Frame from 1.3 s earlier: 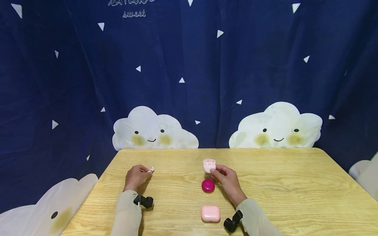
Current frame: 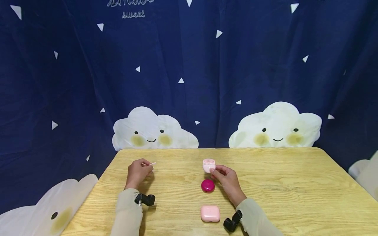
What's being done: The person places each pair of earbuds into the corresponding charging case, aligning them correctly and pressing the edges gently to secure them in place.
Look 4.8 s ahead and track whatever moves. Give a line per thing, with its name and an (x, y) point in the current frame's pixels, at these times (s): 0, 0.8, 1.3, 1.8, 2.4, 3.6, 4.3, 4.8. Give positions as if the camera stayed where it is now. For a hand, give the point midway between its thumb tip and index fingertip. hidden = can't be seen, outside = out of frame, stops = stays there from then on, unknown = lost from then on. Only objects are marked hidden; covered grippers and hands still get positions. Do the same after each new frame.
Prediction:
pale pink earbud: (152, 163) (163, 161) (174, 160) (187, 154) (197, 153) (207, 161) (209, 162) (209, 163)
left hand: (154, 166) (164, 163) (176, 160) (190, 155) (201, 153) (208, 161) stops

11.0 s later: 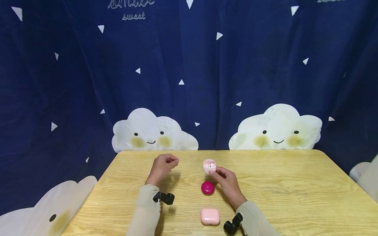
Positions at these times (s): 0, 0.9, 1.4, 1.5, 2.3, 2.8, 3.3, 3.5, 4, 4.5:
pale pink earbud: (151, 173) (151, 173) (151, 172) (151, 172) (152, 172) (152, 171) (152, 169) (155, 169) (168, 166) (174, 163)
left hand: (180, 161) (153, 167) (153, 172) (153, 172) (153, 174) (153, 175) (155, 172) (158, 170) (172, 167) (176, 164)

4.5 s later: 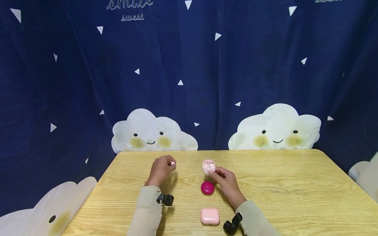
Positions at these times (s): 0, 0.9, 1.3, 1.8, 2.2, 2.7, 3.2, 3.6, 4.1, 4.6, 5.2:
pale pink earbud: (173, 163) (189, 162) (193, 160) (197, 162) (202, 164) (202, 163) (203, 164) (203, 165) stops
left hand: (176, 164) (193, 162) (195, 161) (200, 162) (204, 164) (205, 164) (206, 164) stops

